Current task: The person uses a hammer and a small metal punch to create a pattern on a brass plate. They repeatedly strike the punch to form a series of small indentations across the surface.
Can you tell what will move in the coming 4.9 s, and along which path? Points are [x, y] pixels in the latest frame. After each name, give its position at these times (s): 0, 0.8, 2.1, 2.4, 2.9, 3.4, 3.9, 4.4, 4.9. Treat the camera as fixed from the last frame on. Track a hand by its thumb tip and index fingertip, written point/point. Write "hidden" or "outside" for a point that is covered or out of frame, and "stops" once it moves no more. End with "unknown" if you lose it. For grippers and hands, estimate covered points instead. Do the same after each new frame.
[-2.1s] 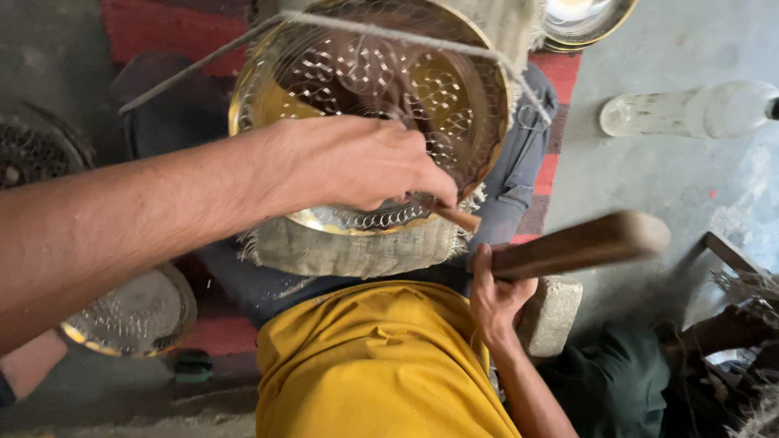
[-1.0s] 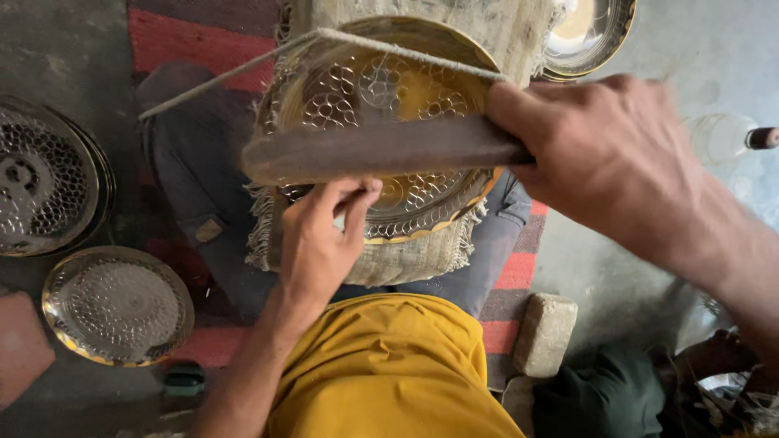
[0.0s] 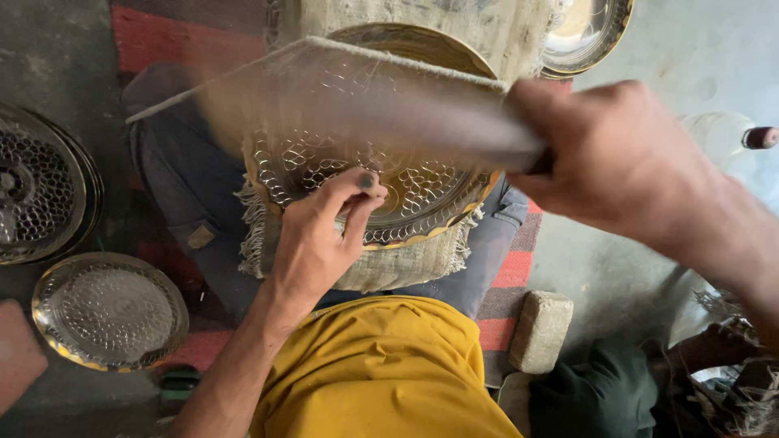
dark wooden mallet stick: [383, 116] [568, 192] [566, 88] [404, 82] [391, 151] [361, 126] [320, 66] [430, 161] [572, 209]
small copper-colored metal punch: [369, 186] [444, 212] [370, 177] [370, 177] [368, 186] [353, 190] [352, 190] [398, 193] [455, 214]
left hand: [378, 200]/[372, 177] [391, 200]/[447, 196] [376, 196]/[372, 171] [375, 196]/[372, 170] [375, 196]/[367, 175] [378, 196]/[361, 188] [380, 196]/[361, 185] [402, 200]/[411, 167] [398, 198]/[460, 198]
right hand: [515, 156]/[540, 121] [503, 233]/[518, 238] [526, 173]/[538, 157] [530, 134]/[554, 106] [506, 129]/[515, 109] [500, 125]/[495, 104] [503, 127]/[504, 82] [526, 159]/[548, 145] [509, 225]/[529, 229]

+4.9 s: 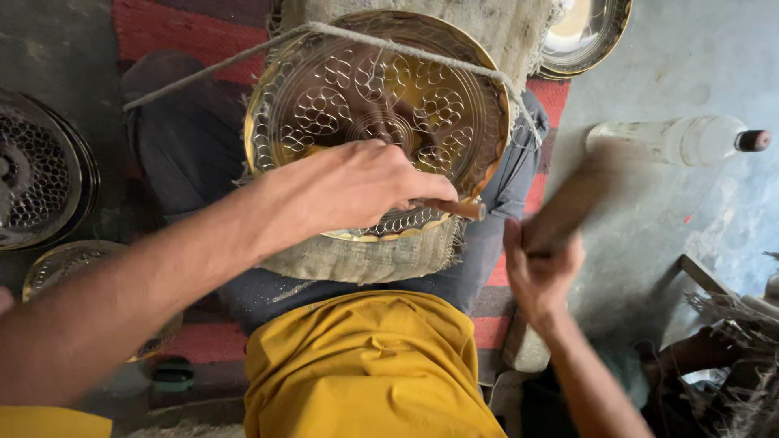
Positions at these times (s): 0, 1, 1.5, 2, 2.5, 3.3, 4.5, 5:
dark wooden mallet stick: [572, 203] [587, 278] [621, 272] [565, 217] [495, 160] [381, 115] [399, 78] [524, 100]
small copper-colored metal punch: [453, 207] [468, 194] [468, 220] [462, 203] [430, 175] [382, 165] [369, 144] [420, 158]
left hand: [395, 191]/[458, 190] [416, 189]/[476, 180] [414, 182]/[462, 203] [399, 168]/[454, 181] [392, 175]/[433, 155] [378, 186]/[375, 158] [378, 171]/[374, 132] [391, 181]/[414, 143]
right hand: [508, 219]/[528, 224] [491, 242]/[502, 246] [492, 243]/[499, 252] [498, 236]/[512, 253] [534, 196]/[552, 197] [533, 148]/[552, 129] [541, 116]/[566, 89] [541, 167]/[573, 153]

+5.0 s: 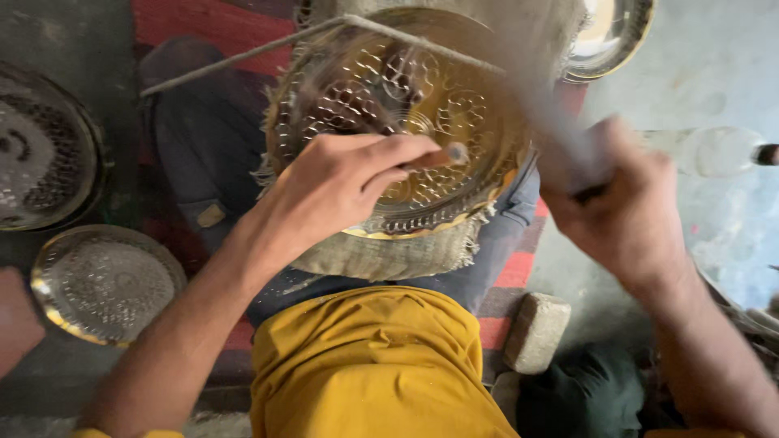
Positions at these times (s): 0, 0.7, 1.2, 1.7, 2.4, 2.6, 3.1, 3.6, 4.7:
dark wooden mallet stick: [542, 103] [518, 246] [597, 237] [649, 85] [384, 70] [372, 74] [466, 133] [554, 250] [441, 133]
small copper-colored metal punch: [436, 158] [462, 219] [476, 166] [414, 153] [348, 154] [369, 152] [434, 171] [452, 220] [392, 167]
left hand: [406, 180]/[431, 143] [402, 179]/[454, 199] [416, 162]/[467, 158] [394, 175]/[408, 131] [374, 170]/[351, 145] [380, 171]/[366, 143] [398, 181]/[430, 156] [387, 186]/[451, 200] [387, 175]/[394, 139]
right hand: [555, 170]/[588, 158] [464, 259]/[494, 256] [481, 255]/[491, 261] [582, 149]/[605, 132] [533, 127]/[530, 80] [526, 116]/[538, 90] [524, 186]/[562, 178] [474, 278]/[506, 255] [545, 149]/[572, 125]

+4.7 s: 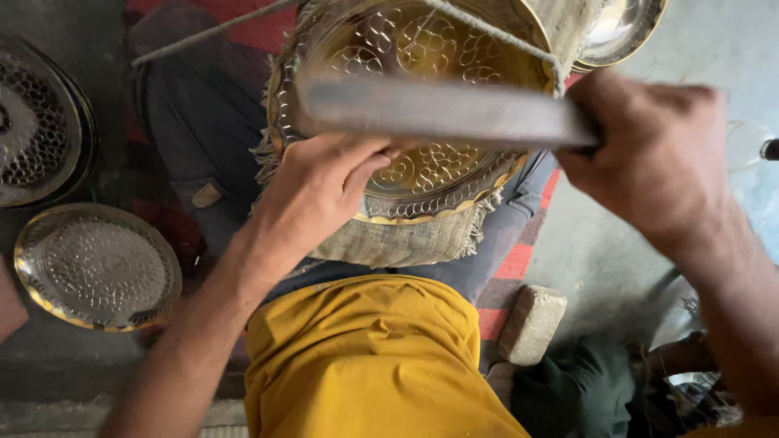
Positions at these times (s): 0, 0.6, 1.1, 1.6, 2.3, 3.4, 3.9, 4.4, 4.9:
dark wooden mallet stick: [448, 112] [328, 102] [416, 106] [570, 160] [494, 236] [409, 112] [582, 187] [538, 240] [528, 239]
small copper-colored metal punch: [396, 147] [329, 145] [386, 148] [454, 180] [448, 226] [376, 146] [457, 195] [456, 209] [454, 213]
left hand: [390, 157]/[399, 116] [367, 156]/[342, 144] [387, 163]/[385, 127] [385, 166]/[451, 158] [417, 185]/[444, 203] [379, 163]/[377, 125] [400, 178]/[463, 176] [395, 187]/[455, 193] [397, 186]/[450, 196]
right hand: [559, 132]/[590, 105] [500, 96]/[464, 24] [545, 102]/[558, 60] [501, 218]/[540, 215] [461, 269]/[475, 255] [535, 130]/[547, 111] [469, 240]/[474, 240] [484, 253]/[502, 260] [470, 261]/[493, 259]

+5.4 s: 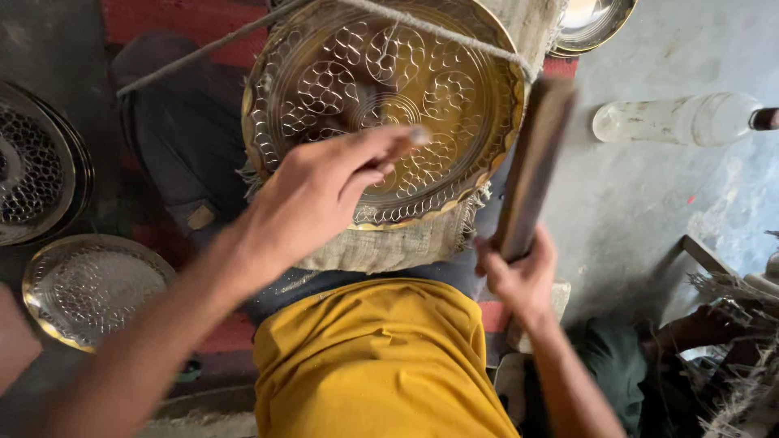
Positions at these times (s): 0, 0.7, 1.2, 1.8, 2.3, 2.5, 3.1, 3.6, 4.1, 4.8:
dark wooden mallet stick: [533, 168] [411, 132] [567, 141] [553, 246] [567, 240] [500, 236] [503, 172] [527, 52] [365, 38] [476, 158]
small copper-colored metal punch: [402, 145] [362, 171] [439, 183] [443, 220] [453, 219] [451, 222] [442, 176] [345, 160] [354, 157] [430, 183]
left hand: [388, 166]/[419, 136] [374, 181]/[369, 148] [376, 183]/[429, 167] [384, 199]/[443, 204] [401, 196]/[452, 199] [394, 187]/[453, 202] [384, 171]/[430, 158] [367, 178]/[347, 151] [369, 175]/[356, 148] [380, 189]/[431, 165]
right hand: [482, 241]/[496, 238] [526, 144]/[554, 108] [503, 213]/[526, 209] [463, 264]/[484, 268] [479, 261]/[489, 265] [478, 258]/[485, 267] [512, 228]/[539, 226] [540, 131]/[555, 114] [523, 108]/[534, 73] [525, 194]/[556, 184]

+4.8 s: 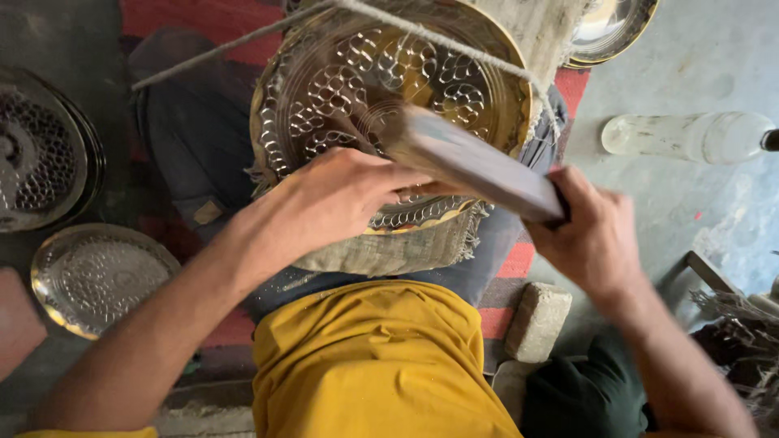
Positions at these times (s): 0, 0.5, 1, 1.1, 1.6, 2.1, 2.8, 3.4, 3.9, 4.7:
dark wooden mallet stick: [477, 164] [560, 247] [621, 158] [614, 160] [560, 144] [447, 78] [380, 134] [491, 172] [606, 179] [634, 169]
small copper-colored metal punch: [432, 189] [449, 225] [456, 194] [454, 197] [442, 175] [346, 175] [379, 174] [448, 194] [465, 199] [455, 187]
left hand: [385, 194]/[433, 172] [384, 195]/[455, 204] [390, 186]/[455, 177] [391, 185]/[458, 178] [389, 189]/[432, 168] [375, 186]/[351, 165] [387, 185]/[375, 167] [396, 191]/[443, 183] [412, 188]/[474, 181] [405, 179]/[455, 170]
right hand: [524, 199]/[554, 190] [481, 253]/[509, 256] [533, 227]/[546, 225] [539, 223]/[560, 220] [544, 205]/[567, 191] [554, 150]/[573, 115] [526, 117]/[535, 95] [520, 209]/[542, 206] [507, 238]/[514, 242] [518, 216]/[535, 221]

